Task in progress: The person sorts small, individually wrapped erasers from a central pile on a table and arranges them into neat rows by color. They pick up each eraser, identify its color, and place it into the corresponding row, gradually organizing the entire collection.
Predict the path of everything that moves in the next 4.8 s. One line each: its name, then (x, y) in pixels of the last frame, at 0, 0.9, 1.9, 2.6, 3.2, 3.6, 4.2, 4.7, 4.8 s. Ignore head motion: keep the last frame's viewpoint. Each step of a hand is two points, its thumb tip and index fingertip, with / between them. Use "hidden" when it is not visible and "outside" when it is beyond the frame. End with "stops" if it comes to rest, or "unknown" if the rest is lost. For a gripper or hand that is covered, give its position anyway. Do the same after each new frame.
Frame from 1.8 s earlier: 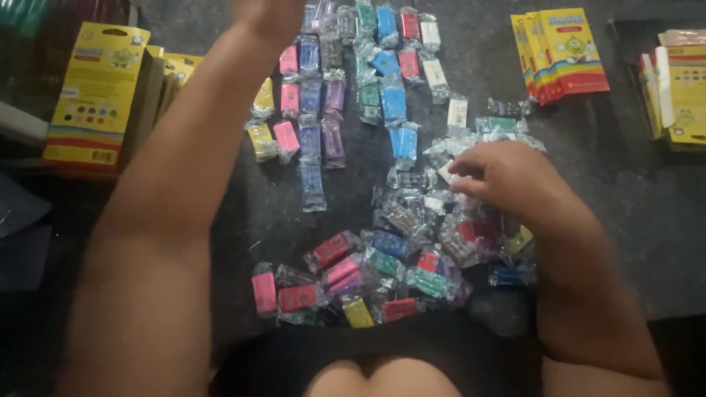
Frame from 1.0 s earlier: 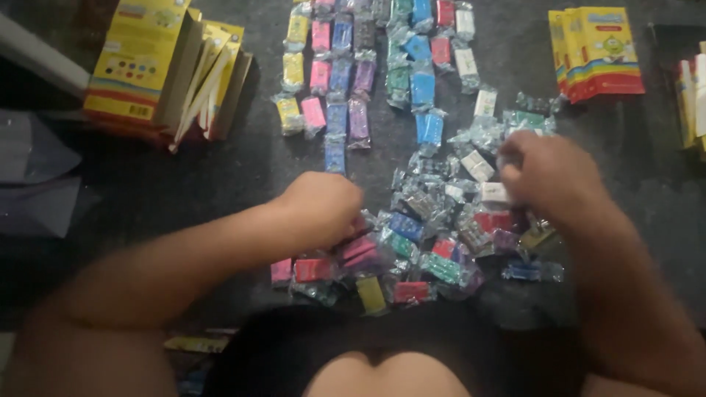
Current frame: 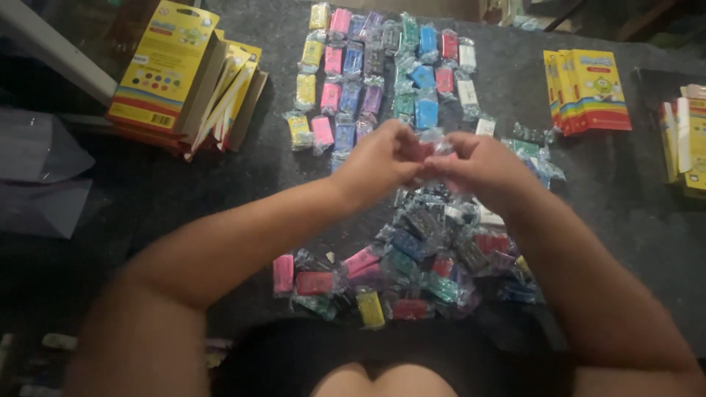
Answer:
red wrapped eraser: (424, 150) hidden (444, 118) stops
pink wrapped eraser: (447, 163) (446, 105) (337, 50) (333, 59) stops
pink wrapped eraser: hidden (523, 203) (523, 203) (523, 203) (515, 173) (509, 148) (331, 94) (325, 97) (325, 98)
pink wrapped eraser: (284, 273) (284, 273) (284, 273) (284, 273) (284, 273) (276, 268) (291, 160) (299, 136) (300, 136)
left hand: (423, 169)/(414, 141) (405, 149)/(400, 140) (323, 35)/(321, 36) (350, 89)/(339, 90) (296, 269)/(294, 254) (280, 271)/(276, 243) (288, 153)/(303, 132) (297, 125)/(294, 98) (301, 125)/(297, 100)
right hand: (426, 158)/(432, 157) (446, 93)/(443, 85) (477, 130)/(476, 118) (592, 178)/(592, 173) (516, 210)/(520, 203) (500, 167)/(512, 154) (327, 101)/(335, 90) (323, 98)/(334, 96) (329, 97)/(337, 96)

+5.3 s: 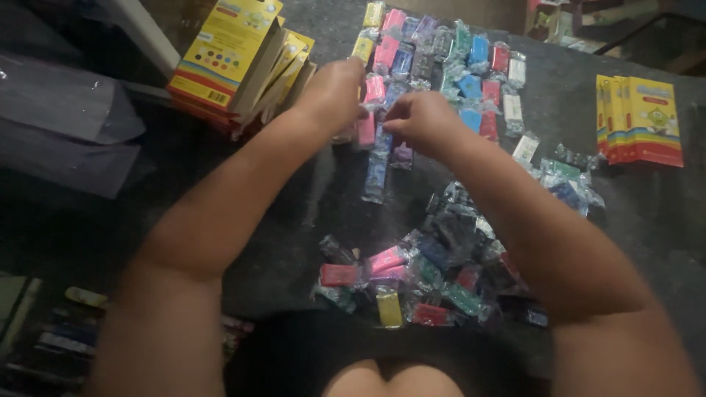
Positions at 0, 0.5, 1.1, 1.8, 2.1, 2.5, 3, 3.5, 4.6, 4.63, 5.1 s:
red wrapped eraser: (338, 275) (338, 275) (338, 275) hidden hidden hidden (517, 205) (551, 237) hidden hidden hidden
pink wrapped eraser: (385, 260) (385, 260) (385, 260) (432, 243) (454, 235) (483, 224) (578, 188) (581, 190) (589, 180) (586, 180) (544, 188)
pink wrapped eraser: (389, 272) (389, 272) (389, 272) (432, 253) (451, 245) (476, 234) (566, 197) (564, 196) stops
yellow wrapped eraser: (388, 309) (388, 309) (388, 309) (393, 307) (431, 285) (483, 255) (547, 218) (552, 212) stops
left hand: (365, 115)/(360, 88) (338, 153)/(329, 119) (332, 227)/(341, 190) (333, 313)/(348, 273) (366, 290)/(370, 267) (452, 235)/(461, 201) (527, 221)/(532, 179) (548, 247)/(528, 244) (539, 176)/(532, 164) (555, 184)/(550, 171) (544, 178)/(541, 177)
right hand: (382, 128)/(383, 129) (363, 156)/(374, 143) (419, 165)/(427, 156) (390, 329)/(376, 269) (403, 313)/(390, 257) (468, 262)/(478, 215) (548, 208)/(571, 181) (573, 193)/(575, 189) (584, 183)/(592, 177) (584, 183)/(593, 175) (548, 207)/(549, 218)

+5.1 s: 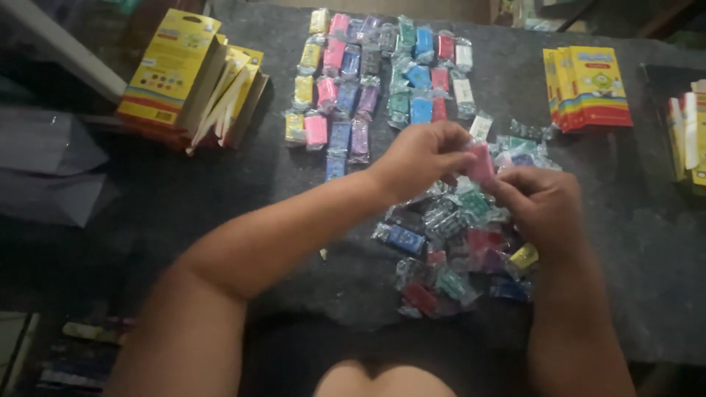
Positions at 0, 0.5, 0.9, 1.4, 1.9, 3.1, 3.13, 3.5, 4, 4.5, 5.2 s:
pink wrapped eraser: (480, 164) (295, 153) (311, 175) stops
yellow wrapped eraser: (505, 188) (505, 188) (505, 188) (505, 188) (510, 175) (287, 176) stops
brown wrapped eraser: (541, 240) (541, 240) (541, 240) (541, 240) hidden (542, 235) (541, 237) (473, 224) (299, 196) (288, 177) (284, 166)
left hand: (473, 155)/(473, 154) (300, 145)/(291, 134) (311, 171)/(293, 161) (342, 193)/(330, 184) (451, 234)/(444, 218) (281, 165)/(279, 167) (281, 165)/(277, 166) (325, 210)/(324, 200) (308, 195)/(299, 189) (294, 176)/(276, 171) (303, 192)/(282, 175)
right hand: (486, 183)/(490, 193) (481, 178)/(481, 180) (481, 176)/(480, 180) (558, 157)/(554, 165) (491, 191)/(512, 169) (541, 284)/(527, 264) (541, 282)/(528, 265) (468, 237)/(467, 234) (366, 232)/(364, 217) (504, 250)/(493, 248) (556, 270)/(562, 242)

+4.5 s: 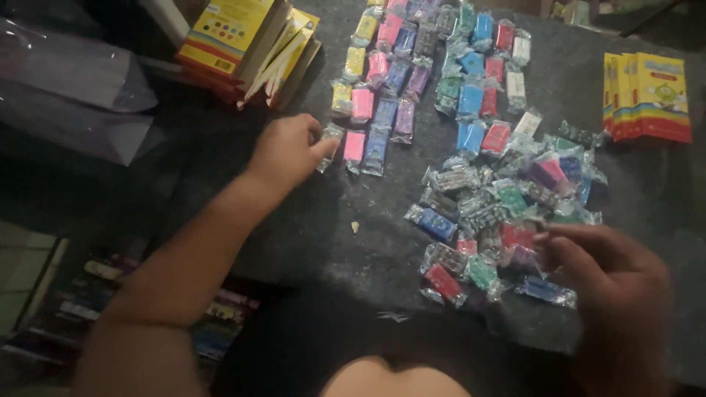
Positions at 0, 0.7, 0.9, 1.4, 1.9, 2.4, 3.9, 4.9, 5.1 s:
yellow wrapped eraser: (554, 259) (554, 259) (551, 260) (623, 210) (700, 190) (695, 171) (634, 178) (341, 206) (323, 193)
red wrapped eraser: (443, 282) (443, 282) (443, 282) (477, 261) (494, 267) (511, 273) stops
green wrapped eraser: (483, 276) (483, 276) (483, 276) (507, 255) (531, 241) (560, 225) (517, 212) (511, 214) (511, 214)
dark blue wrapped eraser: (543, 291) (543, 291) (543, 291) (570, 282) (594, 306) (595, 302) hidden hidden hidden
left hand: (337, 145)/(318, 138) (346, 161)/(329, 141) (408, 259)/(422, 193) (482, 282)/(513, 213) (560, 272)/(596, 265) (529, 181)/(538, 156) (527, 220)/(536, 188) (340, 206)/(331, 192) (325, 190)/(319, 183)
right hand: (555, 242)/(542, 240) (593, 276)/(603, 248) (560, 285)/(560, 247) (617, 223)/(620, 210) (690, 196)/(683, 187) (682, 176)/(676, 170) (632, 191)/(632, 189) (585, 204)/(585, 194) (582, 204)/(581, 193)

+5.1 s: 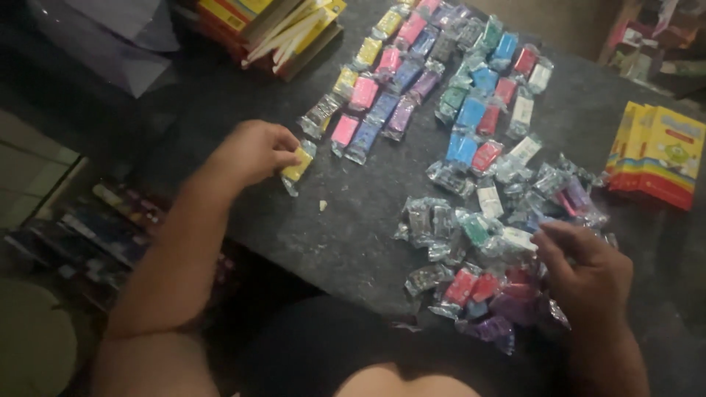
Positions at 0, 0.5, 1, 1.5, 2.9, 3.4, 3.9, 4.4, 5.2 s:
yellow wrapped eraser: (297, 164) (295, 158) (320, 116) stops
brown wrapped eraser: (319, 115) (319, 115) (319, 115) (303, 115) (330, 122) (405, 193) (412, 188) (417, 186) (413, 209)
left hand: (299, 162)/(297, 156) (293, 155)/(288, 145) (306, 141)/(288, 118) (308, 129)/(285, 134) (338, 138)/(317, 139) (411, 212)/(380, 208) (406, 205)/(398, 181) (403, 188)/(397, 186) (404, 216)/(404, 202)
right hand: (539, 236)/(543, 225) (535, 238)/(537, 230) (535, 240)/(538, 231) (540, 242)/(543, 232) (551, 244)/(554, 233) (547, 245)/(548, 236) (501, 229)/(499, 224) (415, 253)/(413, 214) (473, 245)/(478, 207)

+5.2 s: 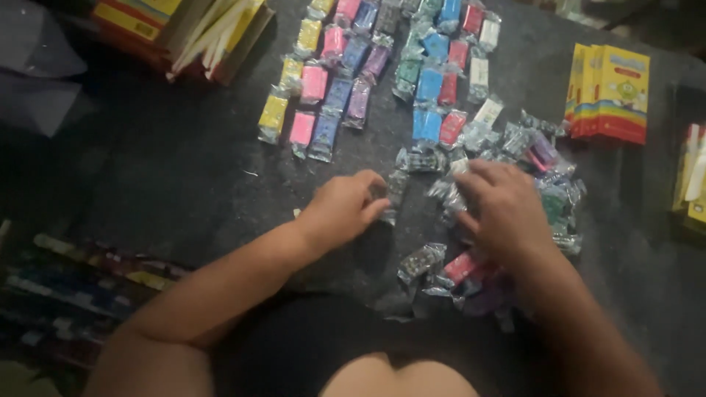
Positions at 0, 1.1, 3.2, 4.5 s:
pink wrapped eraser: (536, 160) (536, 160) (536, 160) (371, 151)
purple wrapped eraser: (544, 149) (544, 149) (544, 149) (542, 176)
left hand: (384, 206)/(381, 190) (451, 239)/(460, 184) (466, 245)/(476, 184) (378, 145)/(374, 151)
right hand: (457, 220)/(455, 181) (524, 154)/(520, 142) (538, 34)/(540, 38) (511, 188)/(516, 182)

